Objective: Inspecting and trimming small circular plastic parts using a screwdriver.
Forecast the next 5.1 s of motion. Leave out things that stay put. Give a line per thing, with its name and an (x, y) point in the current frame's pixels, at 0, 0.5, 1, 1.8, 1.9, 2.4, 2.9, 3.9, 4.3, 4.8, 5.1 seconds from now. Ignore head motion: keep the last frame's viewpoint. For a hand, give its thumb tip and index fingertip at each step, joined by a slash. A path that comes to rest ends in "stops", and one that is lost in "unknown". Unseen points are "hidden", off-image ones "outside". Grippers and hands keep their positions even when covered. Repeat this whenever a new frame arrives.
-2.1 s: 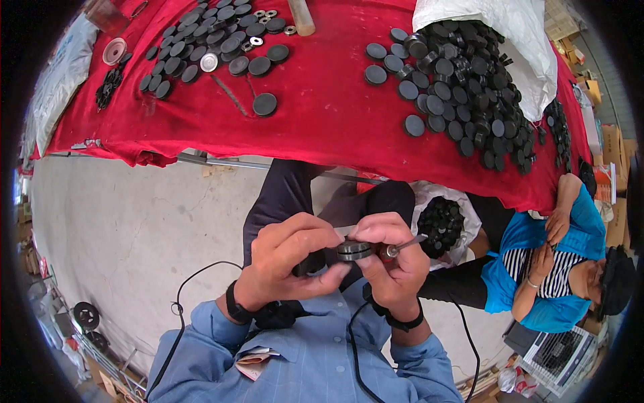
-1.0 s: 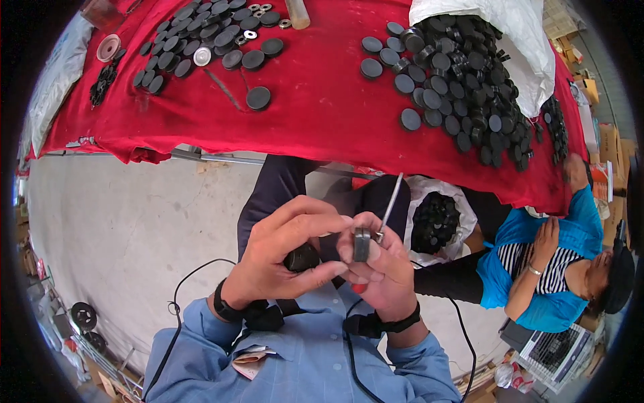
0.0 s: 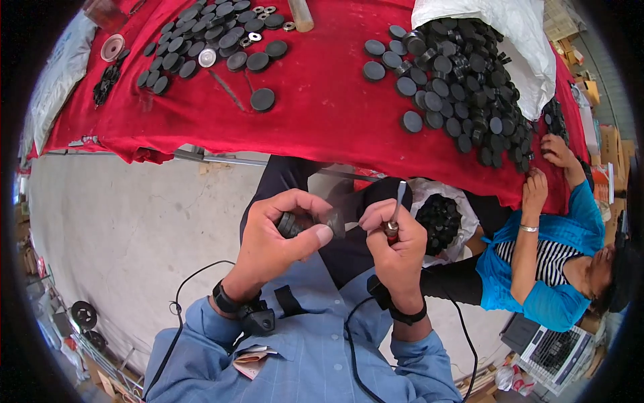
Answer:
round black plastic part: (336, 224) (334, 214) (343, 219) (340, 228) (338, 226) (344, 228) (344, 230) (330, 267) (330, 267) (332, 269) (340, 265)
round black plastic part: (291, 226) (302, 241) (308, 238) (293, 233) (290, 229) (307, 238) (305, 240) hidden hidden hidden hidden
red-handled flathead screwdriver: (391, 228) (374, 225) (381, 232) (383, 232) (382, 233) (379, 237) (383, 241) (372, 270) (367, 270) (366, 271) (392, 258)
left hand: (324, 234)/(325, 215) (309, 196)/(335, 217) (321, 212)/(332, 202) (332, 233)/(332, 215) (326, 231)/(329, 213) (335, 225)/(344, 216) (339, 238)/(340, 212) (323, 281)/(320, 253) (321, 281)/(312, 257) (328, 290)/(324, 265) (338, 280)/(339, 254)
right hand: (371, 230)/(366, 221) (340, 237)/(349, 205) (354, 230)/(360, 213) (347, 239)/(358, 212) (345, 240)/(355, 215) (343, 239)/(353, 217) (347, 241)/(355, 222) (372, 272)/(373, 261) (366, 277)/(380, 274) (362, 274)/(378, 269) (361, 269)/(365, 245)

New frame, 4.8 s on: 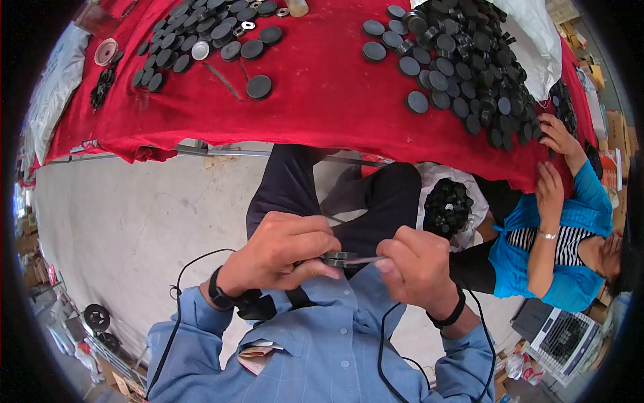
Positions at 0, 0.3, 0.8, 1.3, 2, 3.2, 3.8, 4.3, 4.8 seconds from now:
round black plastic part: (339, 259) (347, 254) (348, 248) (345, 243) (351, 236) (356, 229) (363, 229) (356, 235) (358, 234)
round black plastic part: hidden hidden (311, 258) (294, 244) (316, 244) (308, 241) (311, 244) stops
red-handled flathead screwdriver: (374, 260) (401, 246) (388, 259) (393, 242) (392, 243) (395, 233) (399, 228) (394, 238) (396, 236)
left hand: (335, 281)/(330, 255) (346, 270)/(346, 243) (345, 264)/(349, 231) (338, 255)/(340, 231) (351, 247)/(357, 232) (340, 238)/(350, 216) (342, 242)/(352, 216) (343, 245)/(350, 225) (343, 242)/(347, 223)
right hand: (370, 263)/(387, 258) (369, 258)/(373, 232) (362, 258)/(363, 237) (353, 255)/(363, 225) (357, 247)/(363, 225) (361, 239)/(368, 217) (357, 242)/(370, 219) (359, 244)/(364, 223) (355, 242)/(365, 218)

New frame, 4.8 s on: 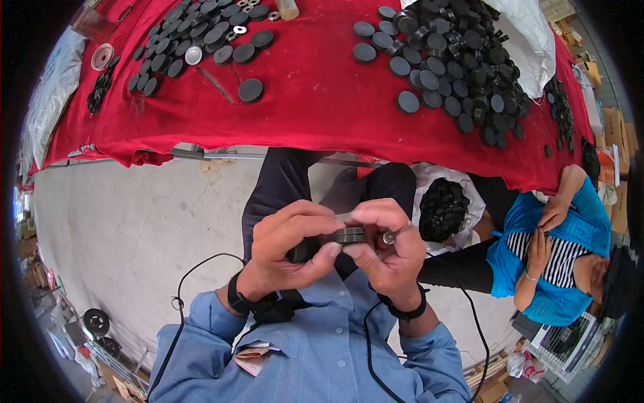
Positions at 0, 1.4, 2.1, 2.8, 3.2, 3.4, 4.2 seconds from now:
round black plastic part: (349, 236) (346, 233) (344, 217) (345, 226) (345, 229) (344, 229) (352, 226)
round black plastic part: (302, 251) (295, 241) (302, 238) (299, 237) (300, 238) (299, 237) (307, 240)
red-handled flathead screwdriver: (387, 238) (384, 239) (380, 246) (385, 238) (404, 218) (401, 220) (382, 223)
left hand: (335, 244)/(338, 225) (331, 241)/(332, 219) (329, 223)/(333, 209) (336, 244)/(331, 211) (333, 247)/(331, 215) (333, 245)/(332, 214) (333, 243)/(344, 209)
right hand: (347, 244)/(356, 220) (344, 243)/(353, 219) (352, 229)/(357, 212) (369, 232)/(355, 210) (381, 218)/(376, 211) (377, 216)/(373, 210) (367, 223)/(359, 206)

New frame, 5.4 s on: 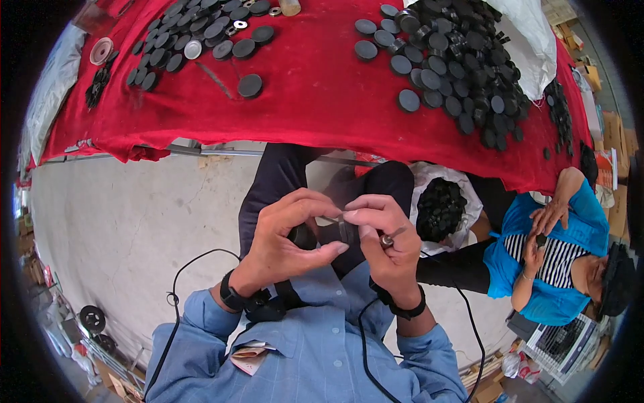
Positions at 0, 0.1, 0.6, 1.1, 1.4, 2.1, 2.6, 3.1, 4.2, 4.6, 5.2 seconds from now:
round black plastic part: (345, 231) (345, 231) (347, 226) (342, 222) (341, 216) (342, 214) (341, 215) (337, 220) (342, 230) (344, 220) (351, 230)
round black plastic part: (303, 237) (302, 238) (304, 235) (298, 228) (296, 224) (302, 226) (309, 252) (310, 258) hidden hidden (302, 240)
red-handled flathead screwdriver: (386, 241) (381, 224) (387, 224) (386, 220) (378, 219) (385, 222) (385, 220) (378, 223) (376, 236) (378, 226) (394, 244)
left hand: (336, 246)/(336, 213) (336, 247)/(338, 215) (337, 245)/(340, 213) (334, 240)/(333, 210) (332, 234)/(331, 207) (331, 226)/(328, 219) (326, 215)/(330, 237) (331, 220)/(328, 240) (342, 236)/(327, 241) (347, 229)/(338, 232) (344, 254)/(339, 228)
right hand: (369, 219)/(357, 209) (373, 218)/(359, 207) (365, 220)/(356, 207) (362, 217)/(354, 206) (358, 216)/(345, 203) (352, 226)/(356, 201) (357, 222)/(355, 202) (348, 229)/(346, 207) (345, 238)/(343, 220) (349, 227)/(345, 214) (354, 236)/(362, 220)

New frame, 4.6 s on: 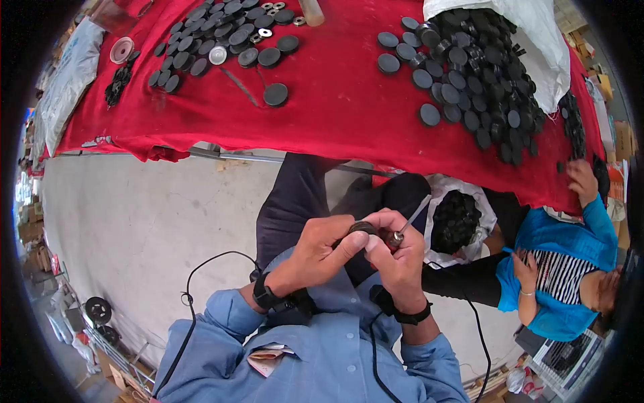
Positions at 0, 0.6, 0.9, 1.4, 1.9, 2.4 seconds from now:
red-handled flathead screwdriver: (396, 238) (412, 256) (405, 258) (402, 241) (404, 251) (401, 245)
left hand: (367, 240)/(357, 242) (362, 263)/(359, 238) (360, 248)/(362, 236) (353, 244)/(354, 210) (352, 256)/(361, 220) (352, 260)/(359, 227)
right hand: (368, 237)/(365, 225) (373, 247)/(382, 232) (369, 241)/(379, 229) (370, 244)/(375, 216) (368, 254)/(376, 222) (380, 243)/(374, 219)

